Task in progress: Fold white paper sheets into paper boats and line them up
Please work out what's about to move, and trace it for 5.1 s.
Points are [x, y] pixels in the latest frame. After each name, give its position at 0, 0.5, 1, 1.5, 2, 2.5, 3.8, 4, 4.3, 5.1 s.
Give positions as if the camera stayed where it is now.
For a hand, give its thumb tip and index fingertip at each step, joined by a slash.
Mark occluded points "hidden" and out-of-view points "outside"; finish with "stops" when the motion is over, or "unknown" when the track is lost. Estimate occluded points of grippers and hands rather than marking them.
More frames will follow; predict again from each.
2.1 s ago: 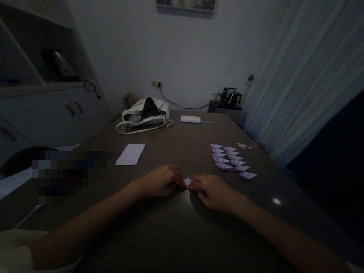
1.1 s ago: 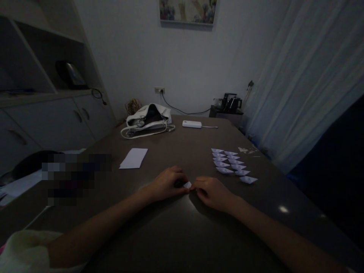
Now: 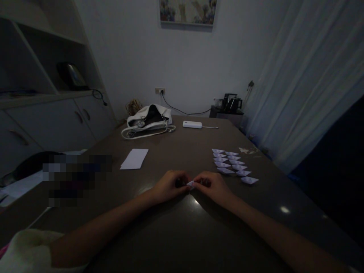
white folded paper boat: [191, 185] [192, 186] [192, 185] [192, 185] [192, 181] [191, 176] [191, 179] [190, 181] [189, 184] [192, 179]
left hand: [192, 187]/[191, 185] [192, 185]/[190, 185] [191, 185]/[190, 184] [190, 183]/[189, 183] [189, 177]/[188, 178] [187, 172]/[185, 173] [188, 175]/[186, 174] [187, 185]/[191, 180] [187, 191]/[187, 185] [191, 179]/[184, 181]
right hand: [193, 184]/[193, 184] [194, 184]/[193, 184] [194, 184]/[194, 185] [194, 182]/[194, 182] [195, 178]/[196, 179] [199, 174]/[199, 175] [194, 181]/[196, 182] [194, 184]/[195, 184] [193, 186]/[195, 187] [196, 179]/[200, 183]

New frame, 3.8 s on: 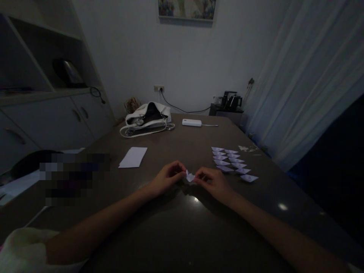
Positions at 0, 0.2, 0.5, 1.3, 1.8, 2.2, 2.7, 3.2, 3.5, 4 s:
left hand: [187, 173]/[186, 173] [187, 183]/[190, 179] [187, 189]/[187, 183] [190, 177]/[183, 179] [191, 179]/[184, 179] [192, 181]/[188, 185] [193, 182]/[186, 185] [192, 179]/[190, 185] [189, 176]/[185, 184] [189, 176]/[185, 186]
right hand: [193, 179]/[195, 181] [193, 182]/[194, 182] [192, 184]/[194, 185] [196, 178]/[200, 181] [192, 181]/[192, 184] [193, 180]/[194, 185] [193, 179]/[194, 186] [193, 182]/[196, 188] [193, 177]/[195, 185] [196, 174]/[197, 184]

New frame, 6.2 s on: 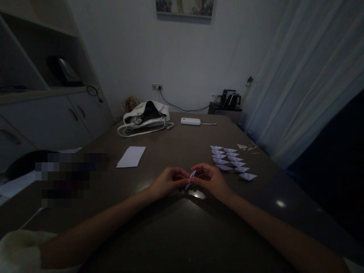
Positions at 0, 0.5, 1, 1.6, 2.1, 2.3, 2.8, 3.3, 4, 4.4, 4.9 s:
left hand: [192, 182]/[190, 180] [193, 182]/[190, 180] [192, 182]/[188, 183] [193, 179]/[190, 181] [193, 180]/[193, 177] [189, 175]/[193, 174] [186, 173]/[194, 173] [187, 174]/[194, 175] [188, 177]/[196, 177] [189, 179]/[196, 178] [188, 176]/[195, 178]
right hand: [190, 180]/[191, 171] [191, 180]/[193, 172] [190, 180]/[192, 171] [194, 177]/[192, 177] [195, 177]/[190, 173] [196, 176]/[192, 172] [196, 177]/[191, 173] [192, 178]/[190, 173] [193, 179]/[192, 181] [193, 180]/[192, 182] [194, 179]/[191, 178]

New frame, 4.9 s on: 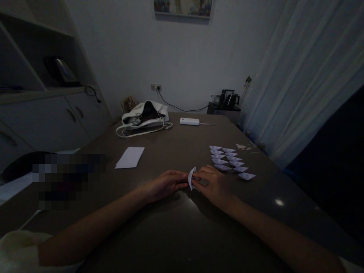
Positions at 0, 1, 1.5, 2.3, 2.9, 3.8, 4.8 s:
white folded paper boat: [191, 178] [189, 178] [188, 178] [190, 174] [194, 175] [224, 171] [226, 172]
right hand: [192, 180]/[190, 178] [190, 177]/[190, 171] [190, 177]/[190, 172] [196, 167]/[196, 170] [200, 170]/[201, 172] [232, 168]/[233, 171] [236, 170]/[231, 166]

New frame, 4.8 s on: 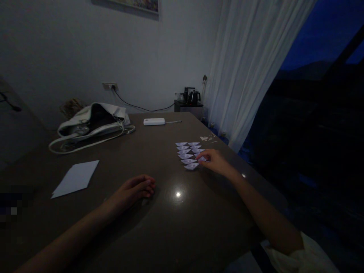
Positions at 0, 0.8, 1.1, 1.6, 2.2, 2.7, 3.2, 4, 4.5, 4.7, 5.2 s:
white paper sheet: [77, 178] [77, 178] [77, 178] [77, 178] [77, 178] [77, 178] [74, 179] [70, 172] [71, 171] [71, 171] [77, 170]
left hand: [153, 182]/[154, 183] [154, 182]/[154, 183] [154, 182]/[154, 183] [154, 183]/[154, 183] [146, 177]/[146, 180] [83, 188]/[86, 172] [74, 190]/[80, 176] [76, 187]/[83, 176] [80, 180]/[83, 177] [80, 178]/[84, 177] [85, 180]/[85, 172]
right hand: [200, 161]/[196, 159] [198, 164]/[194, 161] [179, 173]/[173, 163] [178, 174]/[175, 165] [173, 193]/[170, 192] [174, 190]/[169, 193] stops

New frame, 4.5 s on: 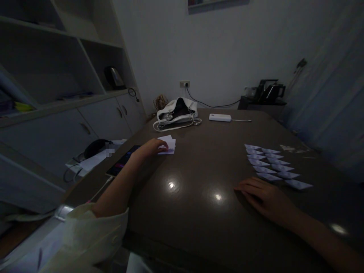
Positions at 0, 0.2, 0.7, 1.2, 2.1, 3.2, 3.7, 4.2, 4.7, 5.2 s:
white paper sheet: [164, 143] [165, 143] [167, 143] [166, 143] [168, 144] hidden [195, 148] [216, 188] [222, 181] [222, 187]
left hand: [167, 150]/[168, 149] [167, 149]/[168, 149] [170, 151]/[169, 146] [174, 153]/[171, 147] [171, 150]/[171, 145] unknown
right hand: [246, 192]/[235, 190] [246, 192]/[235, 190] [246, 192]/[235, 190] [247, 192]/[236, 190] [246, 192]/[235, 190] [247, 192]/[235, 190] [243, 190]/[233, 182] [224, 180]/[223, 178] [230, 177]/[230, 178] [237, 187]/[229, 189]

